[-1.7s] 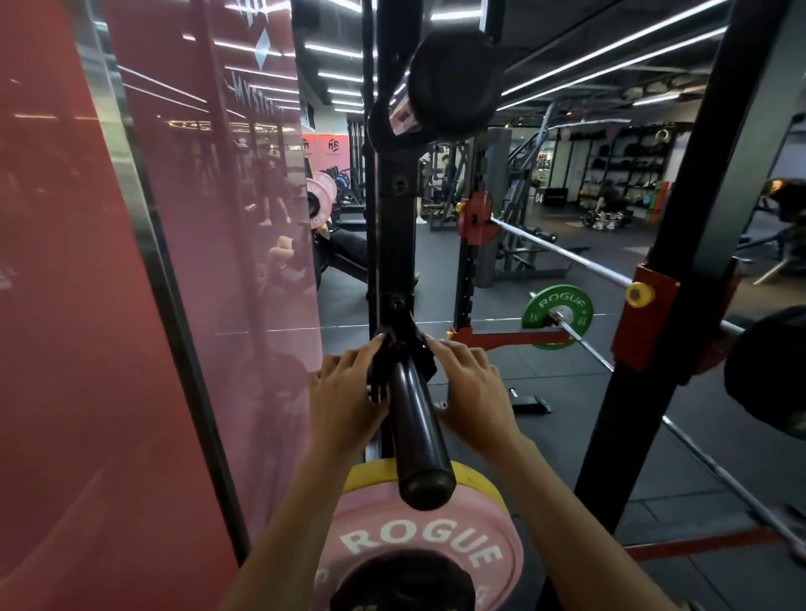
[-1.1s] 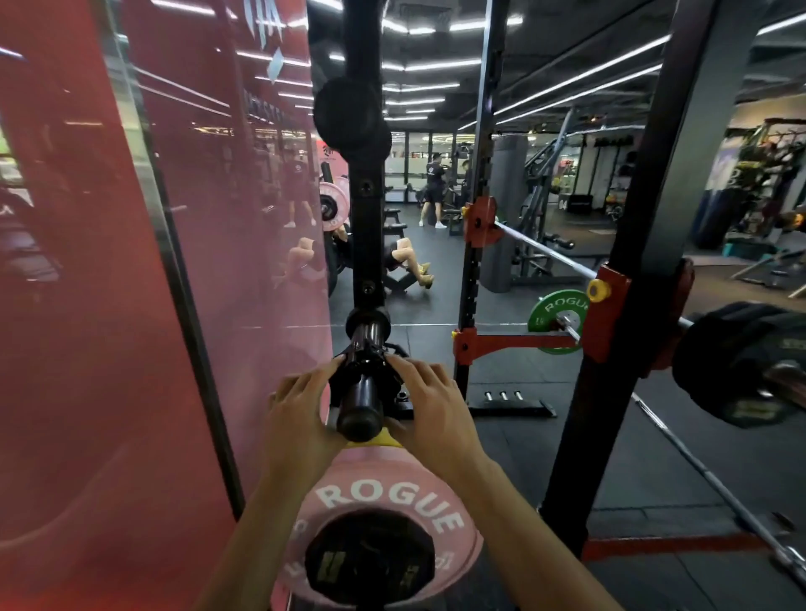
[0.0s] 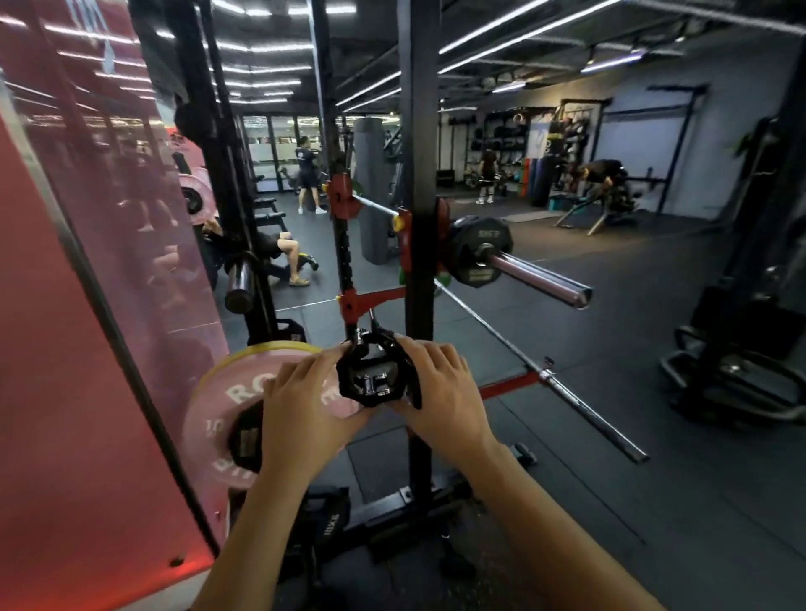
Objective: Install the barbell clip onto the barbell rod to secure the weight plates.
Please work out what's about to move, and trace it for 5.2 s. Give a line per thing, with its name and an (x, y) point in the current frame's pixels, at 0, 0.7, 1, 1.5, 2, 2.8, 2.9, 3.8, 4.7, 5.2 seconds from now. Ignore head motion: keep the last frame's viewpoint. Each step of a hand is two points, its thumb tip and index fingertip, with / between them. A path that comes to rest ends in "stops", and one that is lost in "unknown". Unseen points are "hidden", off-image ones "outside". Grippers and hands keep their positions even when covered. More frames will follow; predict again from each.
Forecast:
black barbell clip: (374, 369) (661, 340) (637, 316) (595, 298) (564, 286) (499, 252) stops
left hand: (378, 410)/(352, 347) (665, 374)/(637, 317) (652, 340)/(612, 294) (599, 324)/(571, 288) (562, 308)/(541, 278) (501, 261)/(483, 253) (497, 261)/(479, 255) (497, 252)/(495, 221) (493, 259)/(490, 228) (492, 257)/(487, 234)
right hand: (392, 400)/(405, 337) (657, 370)/(671, 316) (634, 341)/(646, 294) (596, 323)/(602, 283) (568, 306)/(566, 270) (507, 263)/(502, 240) (503, 261)/(499, 238) (499, 268)/(500, 241) (495, 265)/(505, 225) (500, 250)/(499, 236)

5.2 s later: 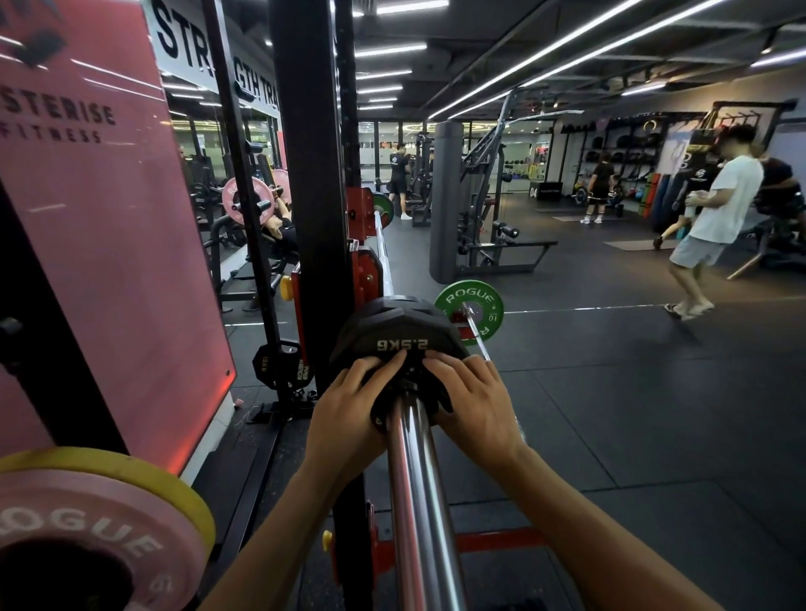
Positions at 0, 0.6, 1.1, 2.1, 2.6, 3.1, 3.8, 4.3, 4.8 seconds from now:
black barbell clip: (408, 388) (410, 387) (408, 397) (423, 426) (423, 426) hidden hidden hidden hidden
left hand: (401, 400)/(395, 351) (398, 408)/(395, 356) (403, 419)/(391, 357) outside outside outside (774, 299)/(739, 282) (675, 240)/(655, 228) (615, 220)/(600, 210)
right hand: (428, 384)/(428, 356) (428, 386)/(429, 357) (429, 409)/(430, 359) outside outside outside (799, 298)/(797, 277) (692, 243)/(692, 229) (619, 222)/(616, 213)

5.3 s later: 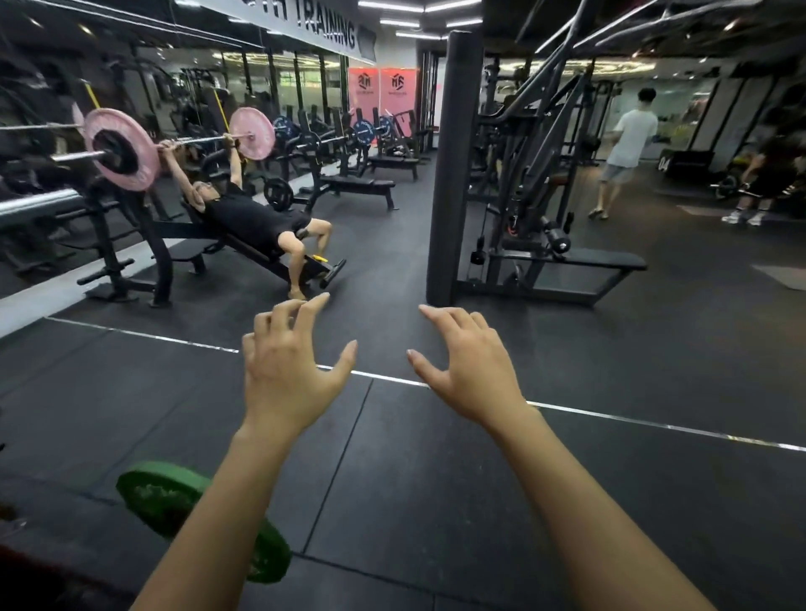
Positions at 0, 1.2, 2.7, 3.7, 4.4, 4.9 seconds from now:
left hand: (352, 346)/(323, 299) (245, 192)/(221, 182) (35, 211)/(4, 185) outside outside outside
right hand: (412, 350)/(425, 303) (257, 189)/(252, 175) (9, 204)/outside outside outside outside

